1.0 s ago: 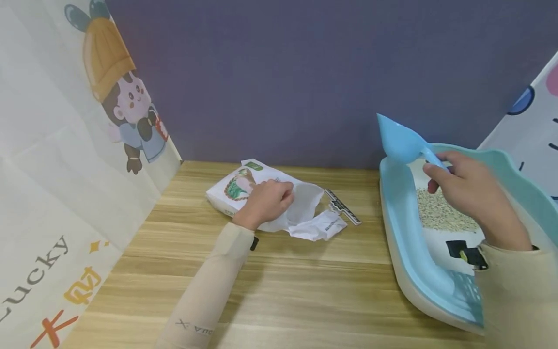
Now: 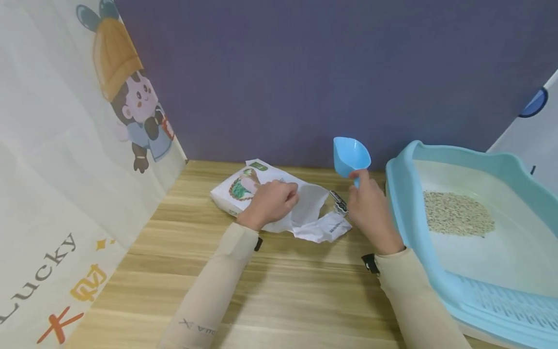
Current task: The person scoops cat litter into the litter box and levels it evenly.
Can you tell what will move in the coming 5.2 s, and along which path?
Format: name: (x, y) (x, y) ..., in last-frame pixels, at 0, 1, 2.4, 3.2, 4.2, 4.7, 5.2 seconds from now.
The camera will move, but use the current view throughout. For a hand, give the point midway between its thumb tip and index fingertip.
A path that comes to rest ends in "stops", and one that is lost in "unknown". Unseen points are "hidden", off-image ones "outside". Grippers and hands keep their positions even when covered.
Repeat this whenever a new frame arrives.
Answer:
blue plastic scoop: (353, 161) (365, 187) stops
left hand: (294, 198) (295, 200) (304, 198) (302, 223) (292, 225) (287, 223) (288, 224)
right hand: (355, 181) (374, 194) (352, 204) (347, 219) (350, 207) (334, 204) (325, 205)

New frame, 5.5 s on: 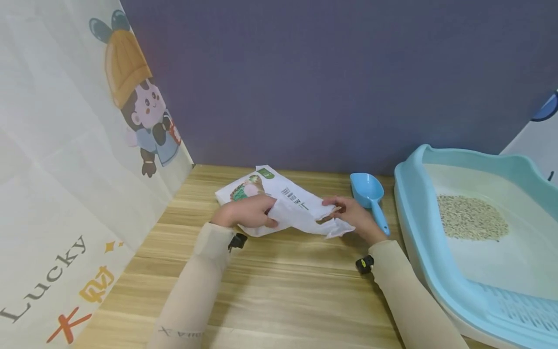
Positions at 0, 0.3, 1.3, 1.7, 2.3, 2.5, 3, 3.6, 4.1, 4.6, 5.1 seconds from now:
left hand: (283, 223) (270, 219) (262, 202) (258, 203) (253, 193) (258, 193) (272, 204) (286, 226) (285, 222) stops
right hand: (329, 211) (329, 209) (329, 212) (327, 213) (327, 213) (332, 210) (335, 209) (337, 210) (335, 208) (335, 214) (348, 199)

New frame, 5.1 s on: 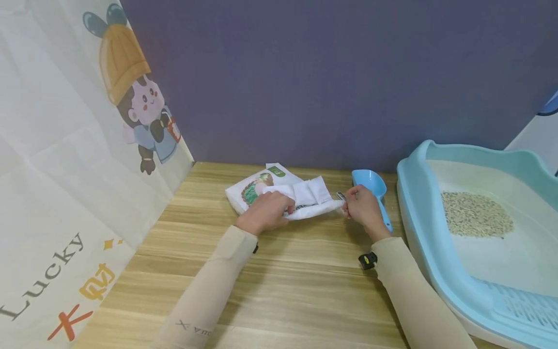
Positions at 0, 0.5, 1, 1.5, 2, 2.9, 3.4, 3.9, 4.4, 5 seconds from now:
white bag sealing clip: (341, 198) (346, 204) (345, 212) (352, 225) (348, 222) (343, 189) (333, 201) (324, 212) (318, 212) (315, 214)
left hand: (285, 218) (288, 215) (296, 217) (299, 216) (297, 214) (300, 217) (299, 217) (298, 211) stops
right hand: (350, 196) (349, 212) (351, 220) (354, 210) (353, 214) (352, 185) (340, 200) (329, 215) (321, 221) (317, 222)

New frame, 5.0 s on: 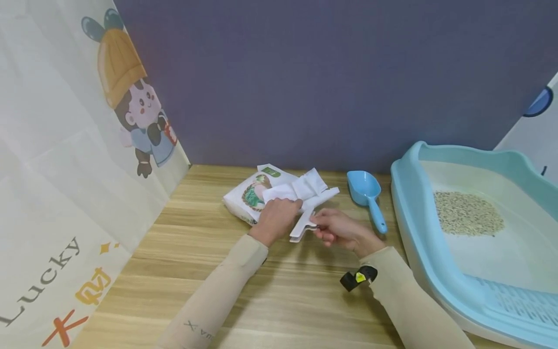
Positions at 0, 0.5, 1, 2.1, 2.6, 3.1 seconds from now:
left hand: (297, 213) (295, 217) (291, 222) stops

